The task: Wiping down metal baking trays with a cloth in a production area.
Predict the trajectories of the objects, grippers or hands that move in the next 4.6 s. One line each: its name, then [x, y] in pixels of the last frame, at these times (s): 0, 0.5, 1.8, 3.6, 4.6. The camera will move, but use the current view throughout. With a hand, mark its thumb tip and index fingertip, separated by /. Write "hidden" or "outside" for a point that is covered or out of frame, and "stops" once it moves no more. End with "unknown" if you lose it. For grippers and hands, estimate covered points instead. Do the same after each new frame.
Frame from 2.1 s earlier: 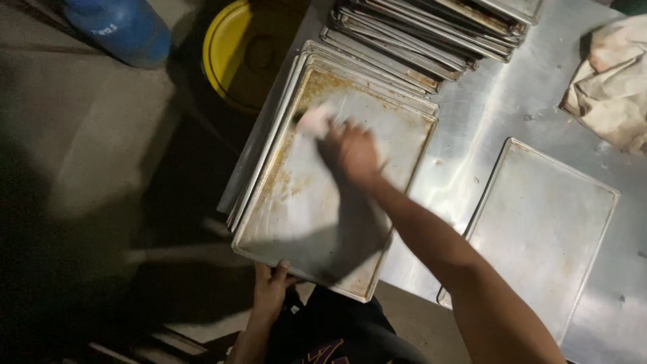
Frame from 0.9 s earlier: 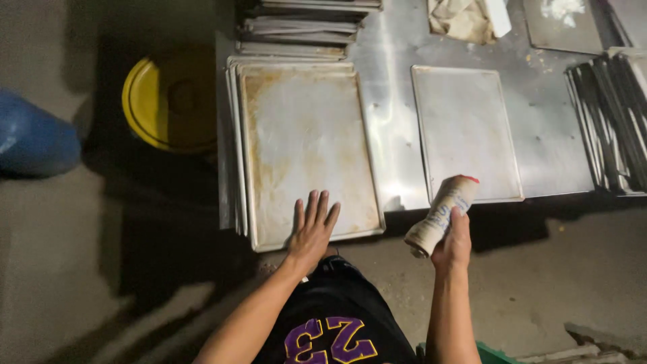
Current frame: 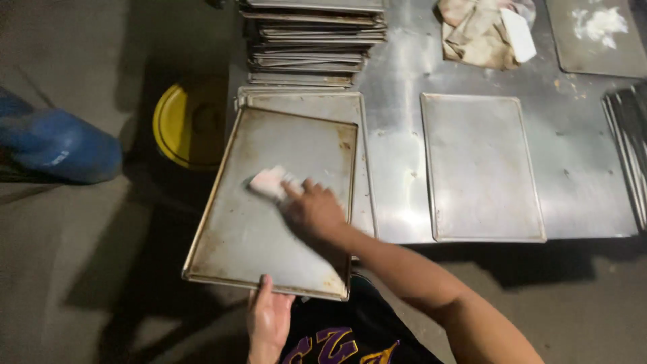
rolled white cloth with red and blue print: [280, 186] [307, 146] [354, 208] [592, 266] [285, 242]
metal baking tray with orange stains: [280, 200] [274, 208] [248, 155] [467, 151] [467, 151]
silver metal baking tray: [323, 107] [323, 107] [323, 107] [323, 107] [286, 176]
left hand: [266, 279]/[268, 261] [264, 275]/[256, 253] [264, 266]/[266, 251] [239, 348]/[241, 342] [291, 261]/[294, 254]
right hand: [294, 214]/[286, 184] [308, 172]/[307, 145] [354, 214]/[352, 194] [577, 252]/[605, 267] [286, 263]/[279, 239]

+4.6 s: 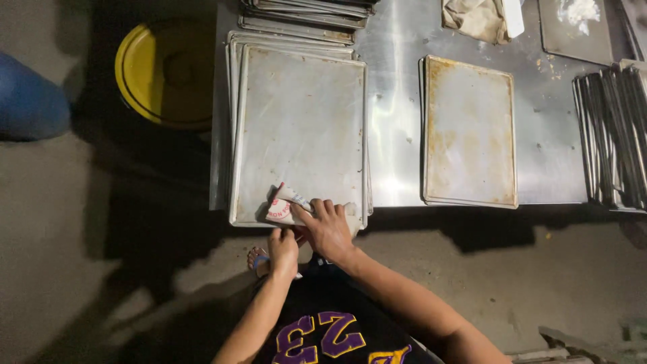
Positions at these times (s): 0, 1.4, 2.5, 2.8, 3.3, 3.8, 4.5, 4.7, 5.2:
rolled white cloth with red and blue print: [299, 207] [317, 84] [277, 40] [275, 56] [258, 201] [356, 216] [373, 62] [347, 68] [303, 67]
silver metal baking tray: [300, 139] [313, 115] [294, 104] [301, 113] [301, 137] [282, 149] [317, 86] [320, 77] [337, 65]
left hand: [291, 228]/[294, 221] [291, 227]/[285, 219] [305, 226]/[297, 222] [305, 225]/[297, 220] [309, 220]/[305, 208] [292, 217]/[287, 214] [291, 223]/[283, 222] stops
right hand: [299, 229]/[294, 204] [322, 110]/[315, 86] [279, 61]/[275, 36] [278, 71]/[273, 56] [265, 216]/[256, 200] [352, 231]/[352, 214] [367, 71]/[371, 58] [346, 94]/[350, 61] [311, 88]/[297, 65]

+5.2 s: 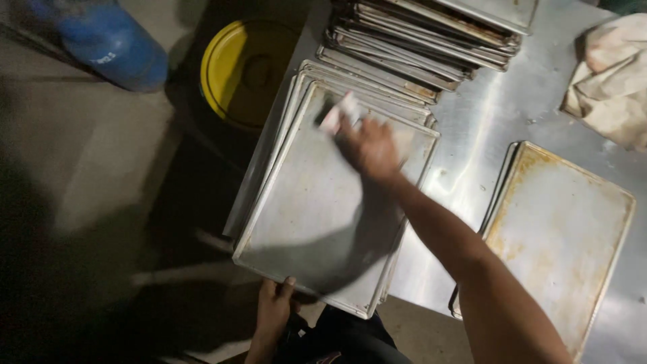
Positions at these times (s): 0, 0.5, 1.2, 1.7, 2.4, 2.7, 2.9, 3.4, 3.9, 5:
rolled white cloth with red and blue print: [351, 118] [366, 87] [347, 300] [419, 343] [283, 318] [301, 244] [354, 177] [354, 166] [259, 169] outside
silver metal baking tray: [336, 197] [334, 194] [343, 183] [328, 179] [292, 181] [308, 199] [309, 209] [290, 209] [299, 216] [413, 212]
left hand: [292, 278]/[286, 265] [290, 275]/[282, 263] [286, 293]/[293, 270] [298, 293]/[314, 251] [250, 279]/[272, 268] [277, 300]/[290, 285] [283, 308]/[290, 287] [264, 292]/[262, 263] [272, 295]/[275, 280] [376, 351]/[428, 360]
right hand: [354, 140]/[343, 115] [354, 108]/[357, 82] [334, 318]/[336, 290] [424, 330]/[440, 317] [283, 341]/[289, 308] [309, 269]/[308, 240] [359, 199]/[358, 172] [347, 192]/[352, 160] [254, 193]/[257, 164] outside/[420, 312]

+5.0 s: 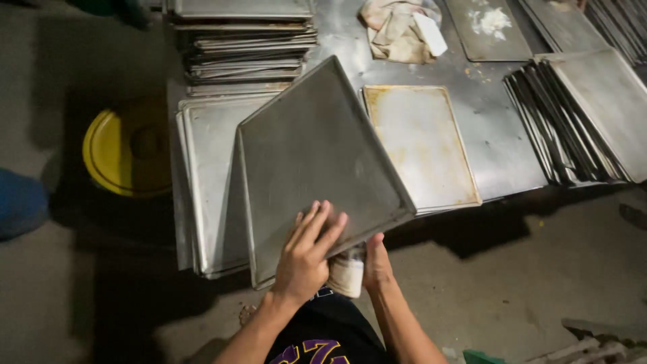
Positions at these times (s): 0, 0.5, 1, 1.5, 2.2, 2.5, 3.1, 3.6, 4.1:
rolled white cloth with red and blue print: [347, 271] [424, 285] [459, 239] [473, 247] [396, 187] [260, 229] [258, 230] [270, 145] [268, 102]
silver metal baking tray: [313, 167] [374, 201] [432, 162] [426, 154] [422, 143] stops
silver metal baking tray: [217, 182] [217, 182] [217, 182] [217, 182] [217, 182] [213, 189] [214, 170] [211, 140] [219, 159]
left hand: [319, 243]/[343, 215] [292, 258]/[290, 232] [209, 324]/[206, 314] [224, 361]/outside [264, 266]/[275, 272] [264, 251]/[279, 256] [271, 256]/[271, 256] [265, 265]/[260, 262] [262, 266]/[258, 265]
right hand: [383, 237]/[347, 219] [443, 255]/[434, 243] [477, 215]/[470, 211] [466, 212]/[486, 228] [391, 187]/[401, 166] [268, 246]/[257, 225] [272, 247]/[257, 226] [286, 160]/[266, 142] [273, 117]/[259, 102]

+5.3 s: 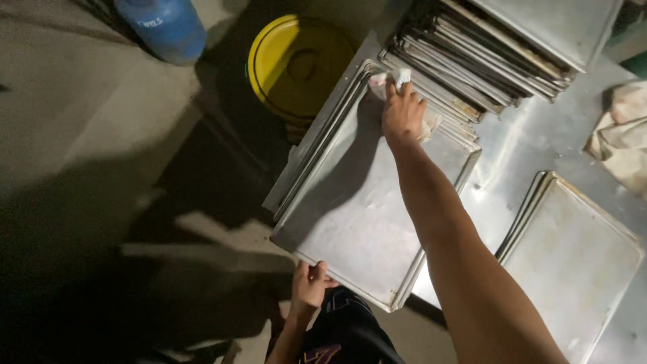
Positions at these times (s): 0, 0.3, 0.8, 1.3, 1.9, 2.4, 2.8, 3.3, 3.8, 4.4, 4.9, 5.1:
rolled white cloth with red and blue print: [396, 89] [391, 103] [308, 240] [394, 282] [470, 147] [342, 177] [418, 99] [316, 251] outside [478, 354] [327, 255] [386, 195]
silver metal baking tray: [374, 192] [377, 195] [380, 199] [363, 201] [386, 201] [401, 204] [400, 201] [389, 202] [376, 210] [375, 190] [389, 242] [393, 250]
left hand: [323, 263]/[317, 251] [327, 260]/[323, 252] [330, 261]/[333, 249] [321, 253]/[319, 250] [318, 261]/[313, 253] [313, 263]/[307, 253] [316, 264]/[313, 256] [312, 273]/[312, 257] [339, 306]/[365, 272] [323, 249]/[325, 252] [277, 251]/[300, 232] [305, 270]/[305, 246]
right hand: [391, 101]/[390, 78] [379, 113]/[383, 93] [308, 273]/[304, 246] [383, 294]/[390, 271] [454, 156]/[463, 140] [354, 185]/[332, 166] [416, 113]/[412, 95] [320, 281]/[303, 248] outside [474, 348]/[478, 339] [319, 284]/[321, 248] [389, 221]/[397, 191]

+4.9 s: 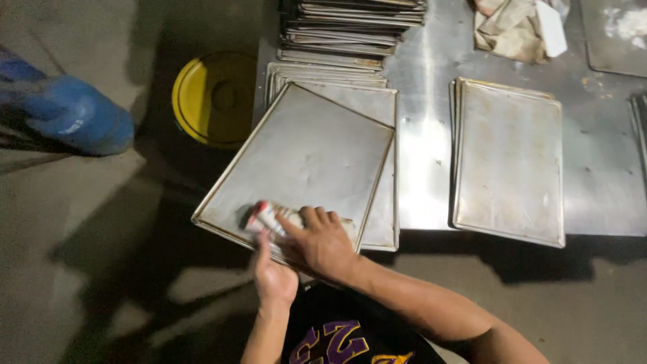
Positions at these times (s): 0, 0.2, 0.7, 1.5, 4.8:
rolled white cloth with red and blue print: [283, 220] [320, 157] [304, 172] [278, 161] [450, 237]
silver metal baking tray: [303, 174] [308, 184] [303, 193] [306, 192] [488, 148]
left hand: [246, 241]/[263, 220] [280, 246]/[275, 230] [287, 250]/[282, 230] [285, 246]/[279, 227] unknown
right hand: [291, 248]/[275, 217] [335, 176]/[327, 150] [311, 196]/[308, 159] [285, 181]/[282, 147] [469, 216]/[462, 220]

